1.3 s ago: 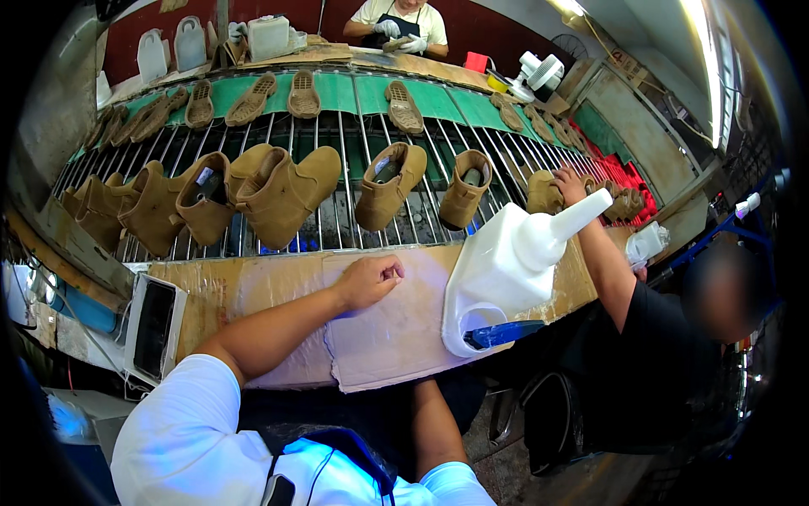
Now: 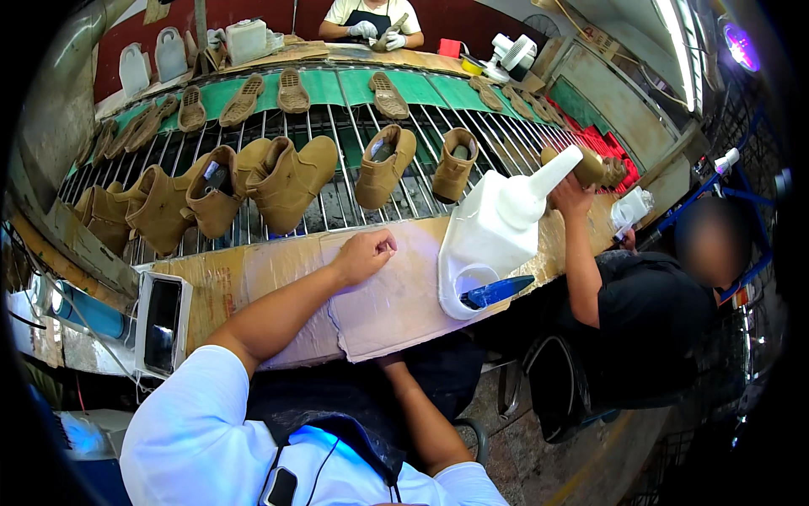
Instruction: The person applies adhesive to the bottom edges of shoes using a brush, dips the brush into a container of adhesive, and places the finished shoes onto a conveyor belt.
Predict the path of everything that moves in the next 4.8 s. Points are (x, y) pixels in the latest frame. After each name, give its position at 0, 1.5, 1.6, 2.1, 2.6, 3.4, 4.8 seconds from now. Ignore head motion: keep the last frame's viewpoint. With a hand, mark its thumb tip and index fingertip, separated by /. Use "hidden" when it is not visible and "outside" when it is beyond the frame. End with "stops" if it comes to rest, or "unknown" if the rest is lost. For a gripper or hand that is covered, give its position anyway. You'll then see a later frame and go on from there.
tan suede ankle boot: (291, 183) (262, 201) (255, 224) (261, 306) (240, 309) (257, 276) (326, 355)
left hand: (391, 254)/(390, 250) (241, 144)/(221, 149) (210, 184)/(189, 198) (213, 288)/(192, 298) (253, 294)/(262, 220) (246, 312)/(252, 263) (325, 333)/(326, 284)
right hand: (365, 333)/(371, 318) (476, 363)/(482, 358) (475, 359)/(481, 355) (480, 351)/(485, 344) (496, 366)/(502, 359) (518, 353)/(527, 321) (471, 298)/(481, 290)

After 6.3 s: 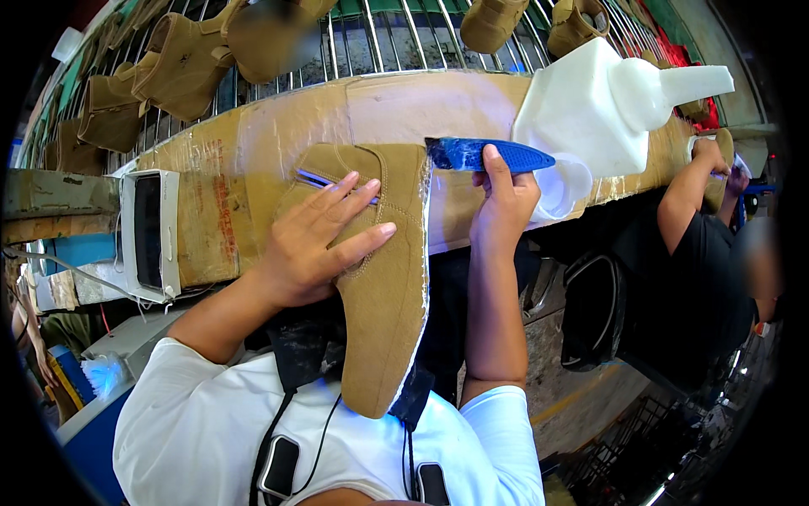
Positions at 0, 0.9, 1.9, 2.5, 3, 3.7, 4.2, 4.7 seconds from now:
blue glue brush: (490, 156) (493, 239) (538, 282) (561, 343) (527, 318) (621, 334) (645, 276) (596, 214)
tan suede ankle boot: (377, 259) (375, 259) (387, 264) (411, 267) (430, 249) (465, 241) (489, 166) (340, 75)
left hand: (358, 259)/(392, 227) (365, 256)/(392, 230) (364, 252)/(410, 231) (368, 235)/(437, 201) (393, 233)/(431, 165) (415, 225)/(457, 147) (420, 187)/(477, 89) (338, 182)/(329, 94)
right hand: (491, 154)/(487, 160) (488, 244)/(491, 224) (538, 296)/(544, 264) (559, 375)/(569, 324) (517, 332)/(548, 314) (639, 385)/(625, 322) (651, 337)/(656, 263) (590, 217)/(601, 206)

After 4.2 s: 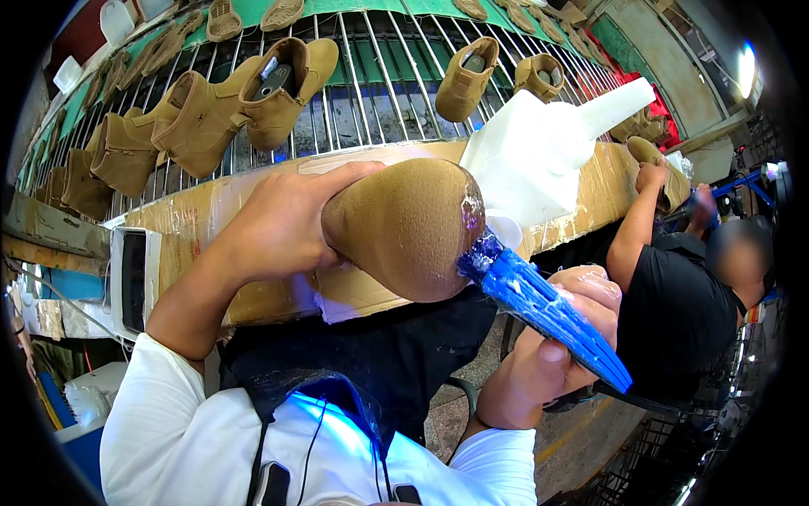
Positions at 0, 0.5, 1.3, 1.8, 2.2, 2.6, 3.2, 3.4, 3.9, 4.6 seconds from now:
blue glue brush: (546, 307) (534, 260) (502, 231) (500, 309) (483, 349) (462, 371) (495, 333) (551, 293) (513, 283) (497, 364)
tan suede ankle boot: (404, 230) (288, 158) (364, 309) (367, 296) (368, 287) (357, 290) (356, 297) (351, 292) (341, 282) (341, 285)
left hand: (350, 252)/(390, 166) (288, 250)/(282, 175) (332, 363)/(353, 259) (338, 352)/(354, 244) (340, 330)/(362, 231) (337, 305)/(362, 221) (341, 295)/(360, 230) (333, 281)/(348, 227) (322, 243)/(338, 217) (319, 223)/(344, 220)
right hand: (544, 360)/(558, 293) (526, 263)/(536, 251) (521, 239)/(511, 228) (514, 332)/(509, 296) (482, 375)/(488, 343) (451, 395)/(471, 363) (487, 343)/(508, 313) (550, 300)/(556, 283) (509, 286)/(512, 278) (491, 384)/(500, 352)

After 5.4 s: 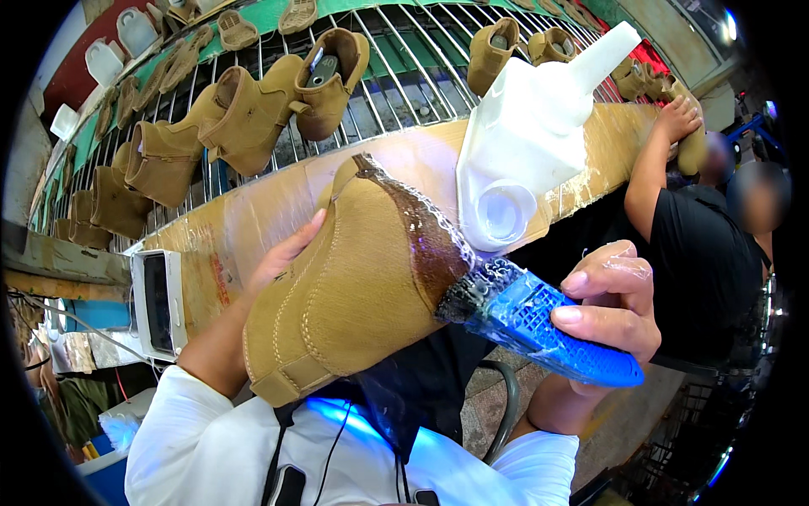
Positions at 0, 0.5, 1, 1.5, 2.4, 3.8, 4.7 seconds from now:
blue glue brush: (541, 323) (530, 309) (560, 214) (594, 271) (560, 241) (423, 199) (572, 234)
tan suede ankle boot: (354, 278) (336, 284) (327, 289) (414, 27) (444, 62) stops
tan suede ankle boot: (329, 83) (329, 83) (329, 83) (329, 83) (340, 59) (377, 73) (377, 73)
tan suede ankle boot: (250, 116) (250, 116) (250, 116) (250, 116) (250, 116) (201, 127) (298, 320)
left hand: (338, 216)/(389, 215) (453, 286)/(437, 220) (348, 229)/(398, 234) (435, 4)/(410, 5) (338, 103)/(318, 74) (174, 136)/(178, 117) (299, 281)/(285, 229)
right hand: (527, 349)/(550, 317) (532, 334)/(533, 288) (575, 233)/(566, 221) (613, 280)/(605, 266) (581, 254)/(571, 240) (412, 203)/(421, 200) (560, 232)/(567, 231)

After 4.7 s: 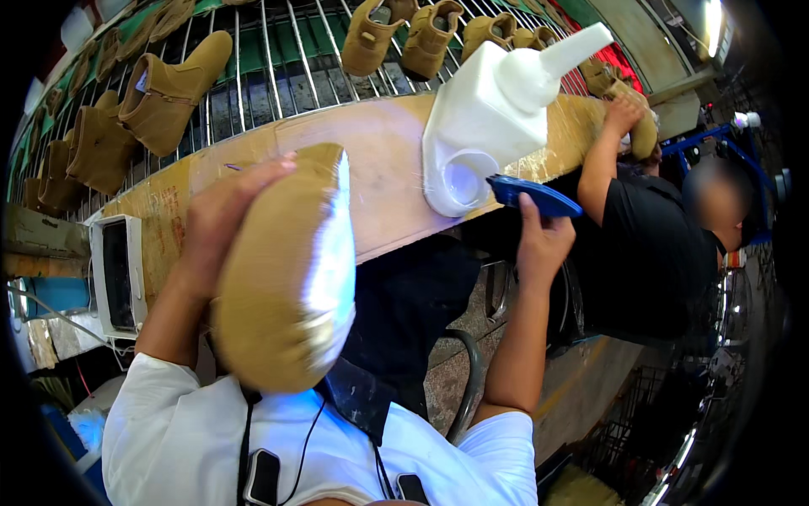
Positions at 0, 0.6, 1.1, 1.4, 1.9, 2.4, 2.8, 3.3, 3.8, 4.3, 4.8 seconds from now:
blue glue brush: (533, 195) (493, 180) (498, 197) (490, 210) (392, 172) (398, 221) (404, 241) (432, 298) (451, 330) (477, 344) (457, 284)
tan suede ankle boot: (284, 266) (308, 276) (306, 282) (307, 286) (309, 282) (306, 279) (308, 280) (311, 280) (317, 281) (329, 279) (315, 261)
left hand: (288, 224)/(283, 166) (298, 252)/(302, 200) (296, 258)/(298, 212) (296, 267)/(300, 224) (301, 279)/(309, 246) (301, 277)/(314, 255) (301, 274)/(314, 252) (304, 274)/(317, 246) (306, 271)/(333, 240) (304, 260)/(339, 217) (299, 263)/(329, 204)
right hand: (523, 193)/(529, 192) (489, 178)/(494, 179) (494, 196)/(498, 194) (497, 203)/(493, 203) (394, 167)/(390, 174) (402, 221)/(399, 210) (406, 243)/(404, 234) (429, 322)/(421, 294) (453, 341)/(442, 304) (502, 365)/(468, 323) (465, 302)/(453, 277)

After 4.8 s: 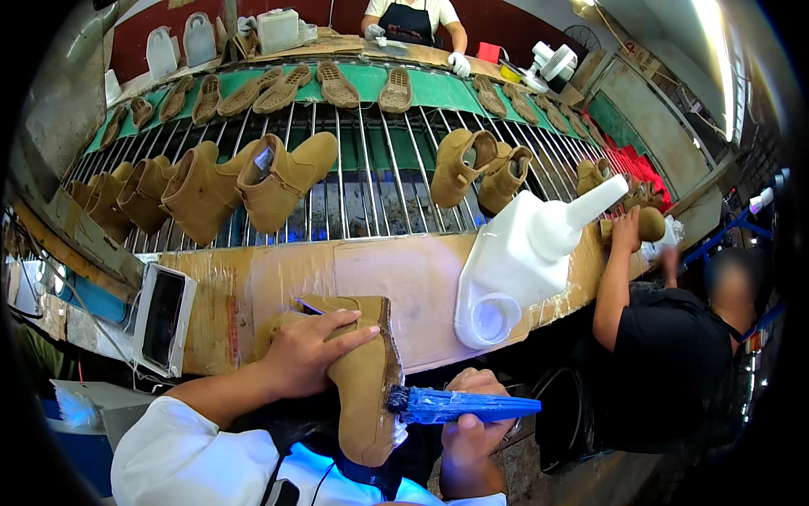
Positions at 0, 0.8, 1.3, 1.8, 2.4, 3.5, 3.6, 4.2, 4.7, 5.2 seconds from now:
blue glue brush: (463, 405) (458, 388) (454, 388) (465, 393) (486, 317) (470, 422) (482, 403) (457, 426) (491, 432) (502, 414)
tan suede ankle boot: (358, 369) (356, 369) (353, 372) (358, 365) (347, 382) (368, 388) (372, 386) (377, 375) (390, 377) (409, 345)
left hand: (342, 366)/(377, 331) (339, 367)/(373, 327) (336, 369)/(366, 325) (338, 359)/(363, 316) (340, 358)/(352, 323) (341, 362)/(371, 332) (342, 361)/(370, 329) (348, 359)/(373, 314) (353, 361)/(380, 313) (359, 336)/(392, 288)
right hand: (465, 418)/(461, 400) (466, 399)/(454, 383) (462, 397)/(450, 382) (487, 395)/(476, 382) (484, 322)/(490, 312) (486, 427)/(480, 401) (505, 404)/(494, 383) (467, 441)/(480, 423) (500, 458)/(501, 430) (482, 441)/(515, 406)

